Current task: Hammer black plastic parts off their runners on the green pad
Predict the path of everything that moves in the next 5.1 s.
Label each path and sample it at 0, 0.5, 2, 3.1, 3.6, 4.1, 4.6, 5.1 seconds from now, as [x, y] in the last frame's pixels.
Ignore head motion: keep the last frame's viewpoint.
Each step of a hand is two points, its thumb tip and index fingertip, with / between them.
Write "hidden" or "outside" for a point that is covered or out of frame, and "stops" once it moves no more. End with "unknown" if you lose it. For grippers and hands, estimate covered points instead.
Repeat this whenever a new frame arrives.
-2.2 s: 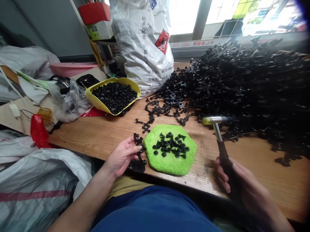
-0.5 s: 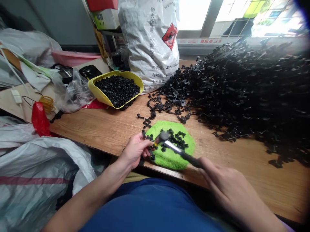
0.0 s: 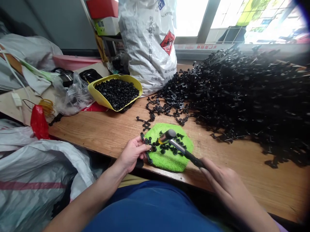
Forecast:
yellow-tipped hammer: [187, 153] [189, 155] [182, 150] [175, 147] [206, 146] [214, 148] [215, 147] [216, 145]
black plastic runner: [147, 147] [145, 148] [146, 148] [145, 150] [92, 152] hidden hidden hidden
left hand: [152, 146]/[150, 141] [151, 141]/[150, 144] [152, 141]/[150, 143] [152, 141]/[151, 142] [112, 144]/[110, 146] [90, 160]/[80, 165] [141, 122]/[143, 122] [138, 124]/[138, 123]
right hand: [201, 171]/[200, 173] [203, 172]/[201, 178] [198, 166]/[191, 164] [194, 161]/[195, 165] [215, 164]/[212, 172] [220, 164]/[213, 166] [224, 161]/[213, 165] [224, 161]/[211, 162]

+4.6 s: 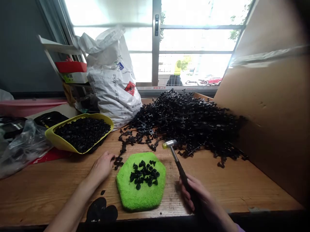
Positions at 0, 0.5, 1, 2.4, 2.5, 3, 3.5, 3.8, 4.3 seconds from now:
black plastic runner: [117, 162] [111, 161] hidden [95, 165] [95, 165] [95, 165] [100, 160] [108, 177] [118, 181]
left hand: [114, 159]/[117, 158] [111, 162]/[111, 161] unknown
right hand: [187, 178]/[182, 184] [188, 177]/[181, 182] [188, 181]/[182, 186] [187, 183]/[182, 185] [187, 183]/[182, 185] [187, 182]/[182, 185] [186, 183]/[182, 186] [184, 186]/[181, 189] [185, 186]/[181, 189]

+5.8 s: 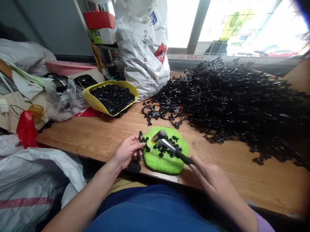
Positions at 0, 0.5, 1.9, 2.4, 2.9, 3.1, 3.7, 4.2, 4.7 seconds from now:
yellow-tipped hammer: [178, 153] [190, 156] [178, 150] [207, 151] [216, 151] [216, 150] [220, 149] stops
black plastic runner: [142, 144] [145, 150] [146, 151] [95, 155] hidden hidden hidden hidden hidden
left hand: [146, 143]/[143, 141] [152, 144]/[149, 145] [154, 143]/[148, 144] [100, 156]/[100, 154] [85, 166]/[77, 173] [132, 131]/[132, 130] [143, 115]/[146, 113] [155, 111]/[156, 112] [154, 111]/[155, 113]
right hand: [191, 166]/[190, 172] [204, 173]/[202, 178] [193, 164]/[192, 167] [220, 168]/[212, 174] [226, 165]/[218, 173] [226, 164]/[217, 170] [228, 166]/[220, 167] stops

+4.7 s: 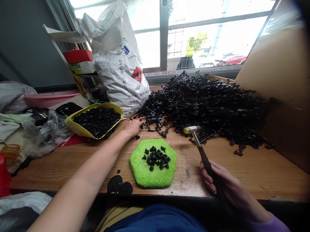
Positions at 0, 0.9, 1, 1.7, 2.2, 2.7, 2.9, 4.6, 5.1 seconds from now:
yellow-tipped hammer: [201, 151] [201, 153] [201, 153] [202, 153] [203, 153] [203, 153] [202, 153] [195, 157] [194, 156]
black plastic runner: [140, 128] [116, 163] [115, 163] [111, 160] [111, 160] [111, 160] [111, 160] [120, 160] [132, 150]
small black plastic cap: hidden hidden hidden [147, 156] [142, 162] stops
left hand: [140, 126]/[142, 127] [116, 162]/[120, 160] [116, 161]/[119, 159] [145, 156]/[145, 157] [138, 164]/[141, 165] [143, 148]/[144, 148] [145, 151]/[147, 149] [122, 155]/[120, 155] [135, 147]/[133, 143]
right hand: [211, 166]/[203, 169] [210, 169]/[204, 170] [210, 169]/[204, 170] [211, 169]/[204, 169] [211, 169]/[204, 169] [212, 169]/[204, 169] [212, 169]/[204, 169] [204, 168]/[202, 178] [202, 170]/[198, 173]

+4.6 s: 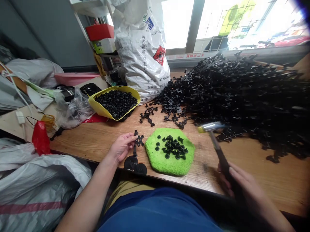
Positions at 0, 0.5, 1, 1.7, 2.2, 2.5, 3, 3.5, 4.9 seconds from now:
yellow-tipped hammer: [219, 153] [218, 152] [217, 151] [209, 144] [184, 131] [187, 131] [190, 136] [194, 152] [179, 149]
black plastic runner: [137, 142] [149, 135] [154, 130] [155, 130] [155, 130] [154, 129] [148, 128] [147, 147] [149, 147]
left hand: [139, 138]/[137, 138] [152, 132]/[149, 129] [156, 130]/[155, 126] [158, 130]/[156, 126] [158, 130]/[154, 125] [158, 130]/[153, 126] [150, 130]/[147, 127] [153, 142]/[151, 140] [156, 141]/[155, 140]
right hand: [229, 166]/[225, 176] [227, 167]/[220, 170] [228, 167]/[220, 170] [218, 161]/[217, 170] [194, 146]/[189, 148] [193, 146]/[188, 146] [201, 151]/[194, 154] [208, 170]/[204, 174] [196, 159]/[192, 159]

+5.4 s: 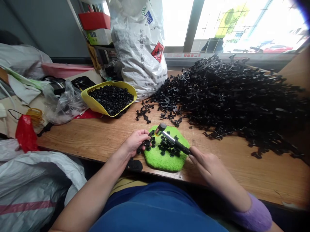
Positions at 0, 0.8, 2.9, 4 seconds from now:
yellow-tipped hammer: [177, 143] [184, 137] [228, 150] [240, 148]
right hand: [191, 156]/[188, 159] [198, 153]/[189, 151] [234, 163]/[226, 165] [243, 164]/[236, 164]

